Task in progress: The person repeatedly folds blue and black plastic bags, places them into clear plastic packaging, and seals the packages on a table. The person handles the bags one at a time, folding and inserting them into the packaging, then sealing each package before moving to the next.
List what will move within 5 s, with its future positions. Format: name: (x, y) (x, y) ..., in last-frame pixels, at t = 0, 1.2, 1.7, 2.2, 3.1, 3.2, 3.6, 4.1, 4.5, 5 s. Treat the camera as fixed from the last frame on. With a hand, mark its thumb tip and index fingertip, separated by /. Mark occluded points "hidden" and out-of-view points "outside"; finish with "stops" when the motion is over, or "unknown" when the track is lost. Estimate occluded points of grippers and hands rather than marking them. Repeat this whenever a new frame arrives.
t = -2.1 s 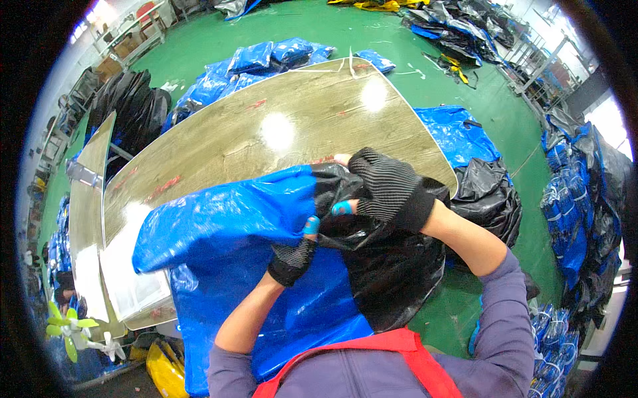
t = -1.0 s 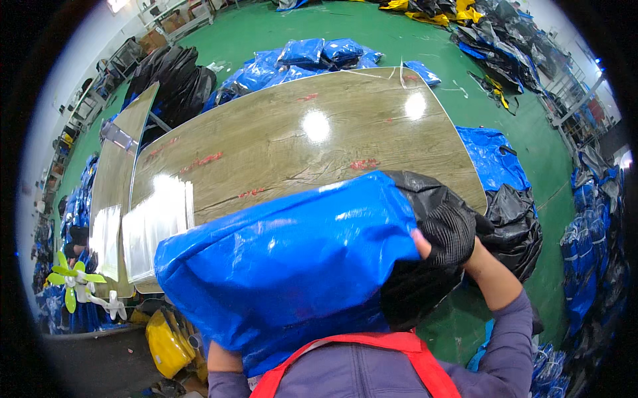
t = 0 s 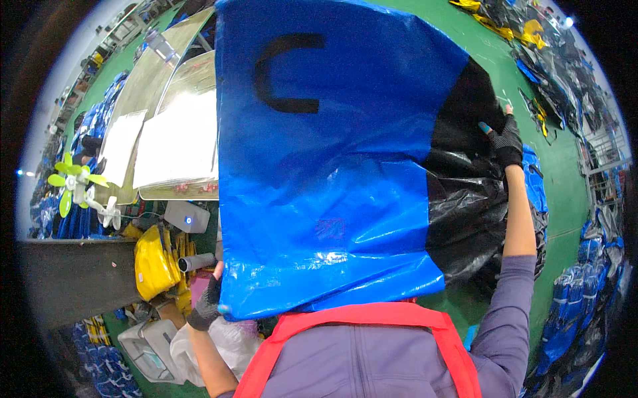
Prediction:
blue and black plastic bag: (354, 164) (352, 167) (346, 164) (337, 180) (346, 158) (341, 159) (376, 126) (374, 146) (373, 150) (364, 136)
left hand: (221, 308)/(219, 268) (184, 251)/(184, 245) (236, 279)/(231, 262) (158, 224)/(200, 220) (252, 95)/(251, 94) (254, 98)/(250, 96) (256, 101)/(249, 96) (270, 102)/(260, 93) (334, 149)/(327, 134) (369, 174)/(363, 155)
right hand: (487, 124)/(505, 110) (490, 123)/(493, 121) (400, 128)/(404, 124) (455, 109)/(449, 106) (433, 149)/(432, 96) (416, 149)/(417, 101) (464, 39)/(468, 39) (455, 151)/(451, 138) (461, 157)/(453, 156) (437, 133)/(439, 110)

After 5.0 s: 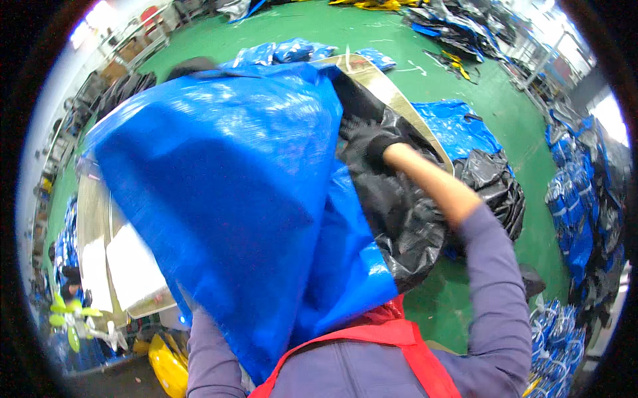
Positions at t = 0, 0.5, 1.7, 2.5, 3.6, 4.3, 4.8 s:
blue and black plastic bag: (274, 194) (270, 214) (302, 226) (295, 223) (293, 220) (293, 191) (307, 188)
left hand: (293, 228)/(282, 212) (252, 368)/(242, 356) (167, 213)/(161, 208) (176, 210)/(181, 209) (216, 364)/(212, 359) (172, 148)/(152, 142) (289, 223)/(283, 185)
right hand: (340, 154)/(335, 128) (330, 149)/(327, 122) (431, 152)/(435, 153) (297, 184)/(271, 157) (300, 117)/(299, 101) (297, 152)/(288, 135) (434, 192)/(434, 177)

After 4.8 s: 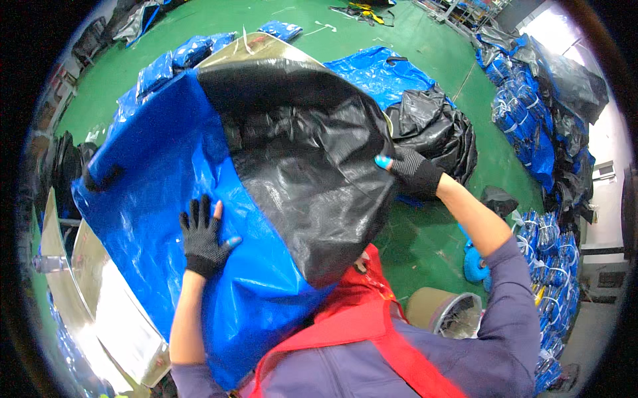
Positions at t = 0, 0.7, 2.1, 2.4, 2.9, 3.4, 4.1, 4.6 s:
blue and black plastic bag: (239, 199) (252, 212) (235, 212) (237, 199) (227, 200) (238, 189) (256, 207) (257, 212)
left hand: (237, 238)/(216, 202) (284, 205)/(276, 170) (298, 284)/(298, 270) (117, 225)/(123, 233) (83, 195)/(92, 197) (219, 205)/(204, 170) (166, 221)/(159, 210) (190, 230)/(172, 201)
right hand: (376, 156)/(371, 138) (410, 189)/(413, 171) (251, 133)/(235, 105) (254, 134)/(237, 107) (270, 126)/(248, 111) (260, 116)/(245, 105) (282, 143)/(271, 138) (271, 148)/(252, 120)

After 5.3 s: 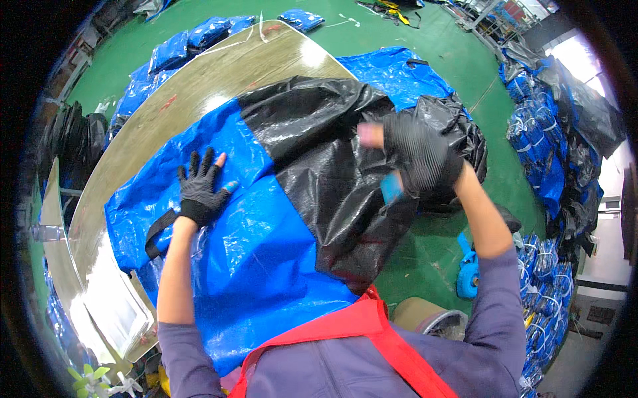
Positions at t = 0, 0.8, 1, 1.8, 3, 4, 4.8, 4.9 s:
blue and black plastic bag: (267, 214) (252, 192) (230, 200) (225, 196) (233, 226) (249, 205) (207, 235) (209, 231)
left hand: (232, 184)/(221, 154) (337, 204)/(342, 178) (229, 294)/(227, 267) (161, 256)/(149, 235) (177, 323)/(171, 298) (284, 204)/(263, 166) (289, 210)/(289, 186) (281, 255)/(286, 224)
right hand: (381, 183)/(365, 129) (312, 128)/(315, 120) (304, 122)/(318, 116) (300, 135)/(305, 103) (282, 138)/(294, 119) (336, 111)/(338, 97) (252, 214)/(228, 190) (253, 224)/(227, 193)

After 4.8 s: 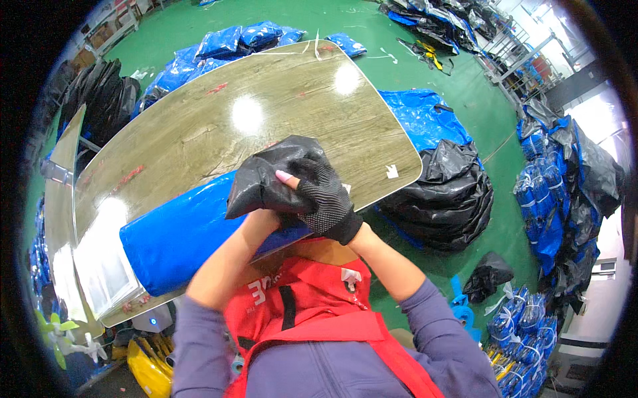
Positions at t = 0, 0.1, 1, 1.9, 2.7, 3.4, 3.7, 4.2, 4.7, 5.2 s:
blue and black plastic bag: (234, 217) (238, 213) (231, 225) (279, 195) (271, 180) (277, 177) (293, 220) (293, 228) stops
clear plastic packaging bag: hidden hidden hidden hidden hidden (181, 214) (185, 208) (184, 214) (194, 211) (190, 208)
left hand: (314, 213)/(319, 193) (301, 251)/(310, 225) (161, 281)/(163, 273) (297, 195)/(286, 157) (243, 220)/(246, 212) (199, 228)/(195, 226) (213, 215)/(208, 205) (222, 211)/(219, 195) (219, 222)/(215, 219) (223, 220)/(218, 217)
right hand: (285, 207)/(270, 179) (281, 217)/(266, 183) (215, 235)/(208, 207) (278, 258)/(271, 239) (308, 202)/(309, 181) (318, 184)/(311, 176) (328, 203)/(320, 189) (332, 224)/(326, 205) (338, 215)/(329, 188) (339, 216)/(330, 194)

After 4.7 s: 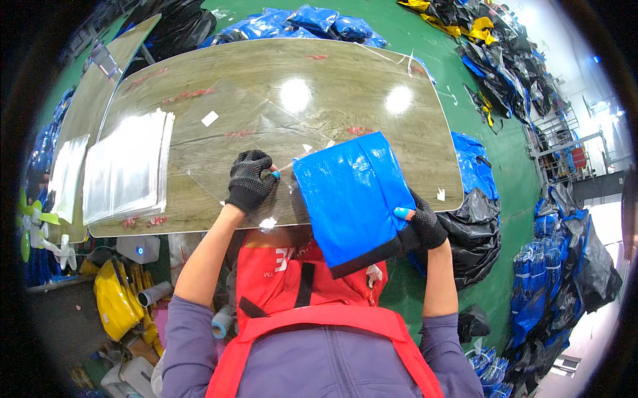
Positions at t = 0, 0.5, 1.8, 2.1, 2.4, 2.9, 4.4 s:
blue and black plastic bag: (355, 204) (350, 208) (293, 246) (285, 252) (293, 258) (307, 261) (298, 256)
clear plastic packaging bag: (254, 154) (251, 149) (301, 140) (296, 154) (297, 177) (313, 189) (305, 189)
left hand: (276, 175)/(271, 171) (281, 175)/(276, 169) (254, 202)/(246, 185) (251, 211)/(247, 199) (259, 237)/(254, 220) (254, 246)/(259, 232) (261, 255)/(250, 234)
right hand: (397, 211)/(392, 186) (395, 213)/(388, 192) (339, 207)/(339, 199) (338, 229)/(334, 224) (344, 221)/(347, 202) (345, 258)/(340, 253) (336, 284)/(331, 264)

